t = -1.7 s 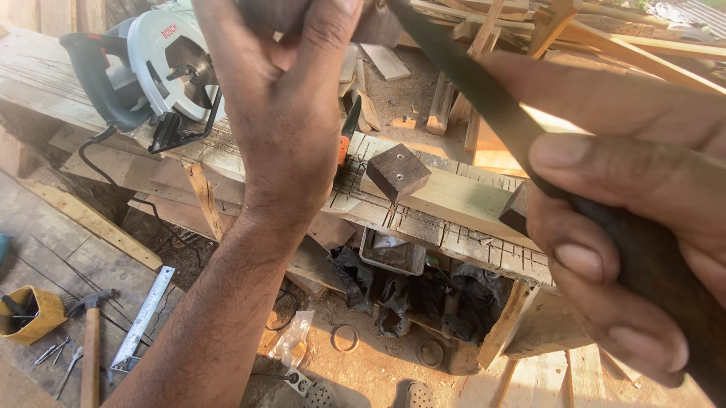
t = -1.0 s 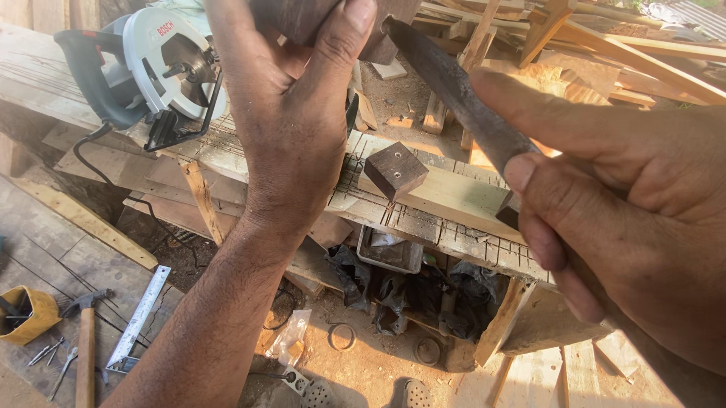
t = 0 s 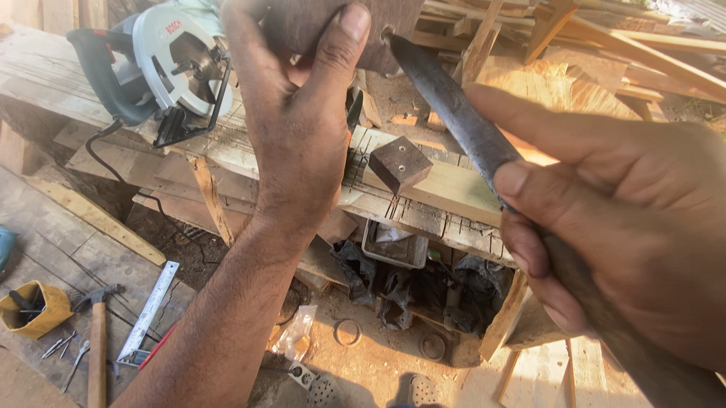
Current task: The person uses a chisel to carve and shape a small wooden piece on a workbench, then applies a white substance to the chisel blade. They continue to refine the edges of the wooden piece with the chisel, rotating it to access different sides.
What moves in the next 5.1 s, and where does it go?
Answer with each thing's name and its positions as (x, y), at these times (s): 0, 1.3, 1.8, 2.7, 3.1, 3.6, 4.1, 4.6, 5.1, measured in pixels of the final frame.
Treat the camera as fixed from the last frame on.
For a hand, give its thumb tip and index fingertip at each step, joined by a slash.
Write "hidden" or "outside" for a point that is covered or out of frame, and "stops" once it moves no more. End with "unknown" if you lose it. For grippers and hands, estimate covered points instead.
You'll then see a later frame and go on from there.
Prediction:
dark metal chisel knife: (524, 204) (552, 90) (522, 170) (553, 159) (536, 176) (529, 178) (492, 163) (567, 261) (582, 376)
dark wooden block with drilled holes: (340, 25) (432, 67) (357, 14) (361, 29) (376, 38) (373, 39) (377, 40) (342, 128) (460, 170)
left hand: (348, 18)/outside (394, 70)/(413, 80) outside (325, 4)/outside (346, 12)/outside (337, 5)/outside (343, 10)/outside (333, 124)/(337, 125) (453, 166)/(423, 145)
right hand: (503, 169)/(460, 114) outside/(509, 16) (516, 181)/(494, 99) (539, 165)/(520, 72) (518, 179)/(485, 106) (513, 188)/(489, 109) (499, 190)/(461, 113) (564, 278)/(563, 234) (571, 391)/(579, 331)

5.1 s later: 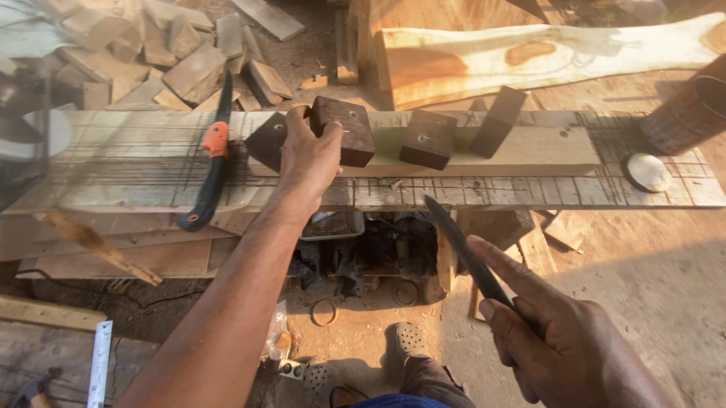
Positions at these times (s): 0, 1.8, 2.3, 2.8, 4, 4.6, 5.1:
dark metal chisel knife: (499, 297) outside (168, 18) (225, 81) hidden hidden hidden
dark wooden block with drilled holes: (343, 130) (373, 128) stops
dark wooden block with drilled holes: (268, 142) outside hidden hidden outside outside outside
left hand: (334, 128)/(300, 114) outside unknown
right hand: (491, 316)/(489, 254) outside outside/(123, 6) unknown

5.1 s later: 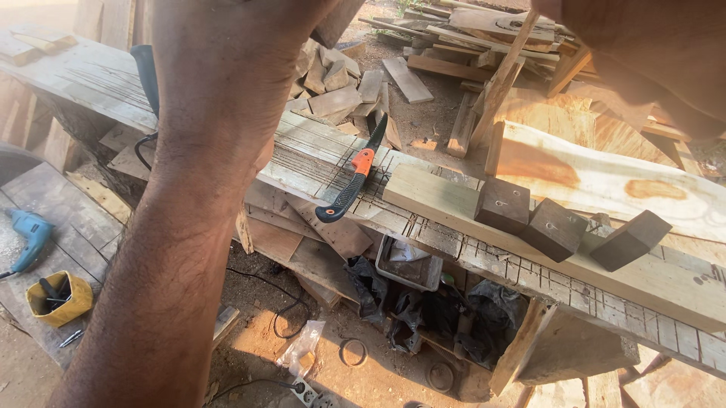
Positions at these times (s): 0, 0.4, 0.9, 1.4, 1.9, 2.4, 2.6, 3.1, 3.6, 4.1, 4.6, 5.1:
dark metal chisel knife: hidden hidden hidden hidden hidden (676, 170) (645, 124) (629, 81) (643, 74) (543, 92) (534, 99) (541, 84)
dark wooden block with drilled holes: (337, 17) (334, 14) (353, 18) (389, 13) (367, 8) (375, 20) (383, 19) (469, 51) (414, 48) (353, 6) (363, 2) (356, 7)
left hand: (299, 16)/(287, 8) outside (323, 4)/(311, 10) outside outside outside outside outside outside/(391, 0) outside outside outside/(343, 18)
right hand: outside/(534, 43) outside/(549, 44) outside/(554, 43) outside/(552, 45) (548, 24)/(549, 75) (548, 34)/(555, 82) (558, 2)/(563, 55) outside/(551, 28) (556, 28)/outside (533, 72)/outside (516, 67)/outside (516, 60)/(471, 13)

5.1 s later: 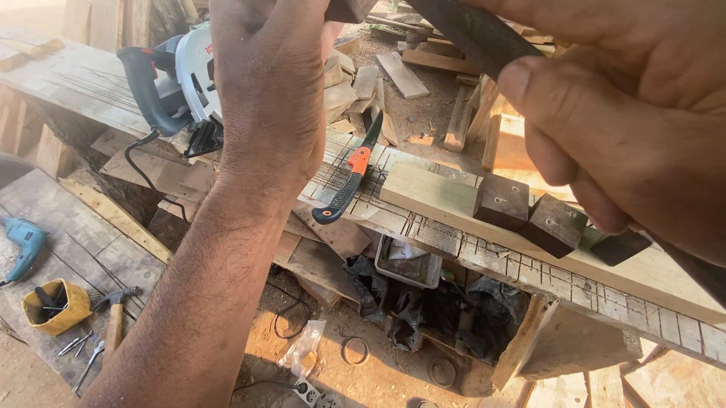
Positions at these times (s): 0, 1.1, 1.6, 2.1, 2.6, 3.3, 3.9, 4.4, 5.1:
dark metal chisel knife: (544, 85) (541, 57) (539, 82) (540, 91) (541, 78) (547, 63) (566, 67) (572, 64) (453, 31)
dark wooden block with drilled holes: (349, 8) (360, 8) (354, 24) (368, 21) (361, 12) (380, 21) (379, 30) (376, 21) (397, 4)
left hand: outside/(336, 20) outside/(338, 30) outside outside/(355, 15) outside/(345, 24) outside/(358, 26) outside/(361, 31) outside/(359, 17) outside
right hand: (519, 61)/(470, 11) (533, 39)/outside (532, 78)/(471, 4) (532, 96)/(481, 21) (543, 80)/(482, 9) (512, 93)/(451, 29) (538, 102)/(481, 43) (503, 92)/(441, 30) (523, 101)/(476, 71)

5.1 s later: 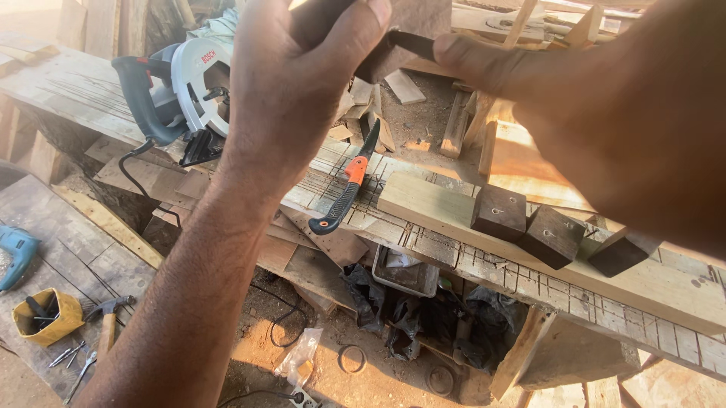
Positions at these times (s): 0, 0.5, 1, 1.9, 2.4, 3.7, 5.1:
dark metal chisel knife: (448, 54) (626, 133) (513, 129) (478, 131) (472, 128) (472, 142) (517, 121)
dark wooden block with drilled holes: (391, 28) (381, 46) (394, 80) (396, 135) (391, 128) (385, 124) (404, 86)
left hand: (373, 17)/outside (351, 31)/(346, 22) (392, 97)/(371, 63) (406, 144)/(371, 104) (393, 126)/(366, 97) (366, 102)/(368, 92) (341, 32)/(385, 45)
right hand: (519, 125)/(472, 94) (533, 53)/(542, 68) (470, 58)/(473, 95) (438, 84)/(455, 133) (430, 82)/(446, 130) (425, 99)/(447, 128) (485, 45)/(484, 75)

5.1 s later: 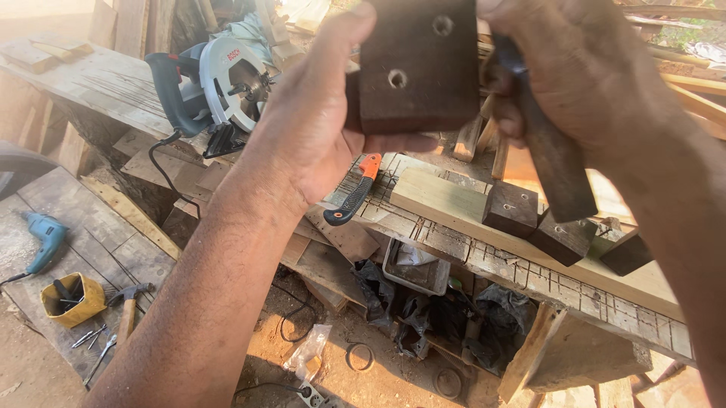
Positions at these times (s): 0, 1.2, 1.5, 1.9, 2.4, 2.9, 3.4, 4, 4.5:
dark metal chisel knife: (524, 96) (515, 117) (563, 80) (521, 117) (519, 153) (533, 137) (550, 111) (507, 155) (538, 118)
dark wooden block with drilled holes: (417, 62) (379, 32) (378, 38) (392, 33) (396, 34) (396, 33) (380, 20) (394, 37) (387, 67)
left hand: (362, 3)/(401, 26) outside outside (341, 2)/outside (332, 14)/outside (348, 15)/outside (315, 4)/outside outside (351, 6)/(369, 7)
right hand: (495, 22)/(493, 53) (509, 116)/(473, 74) (484, 75)/(422, 28) (520, 119)/(486, 64) (480, 115)/(447, 54) (506, 125)/(471, 75) (525, 100)/(462, 39) (484, 134)/(453, 72) (502, 133)/(471, 74)

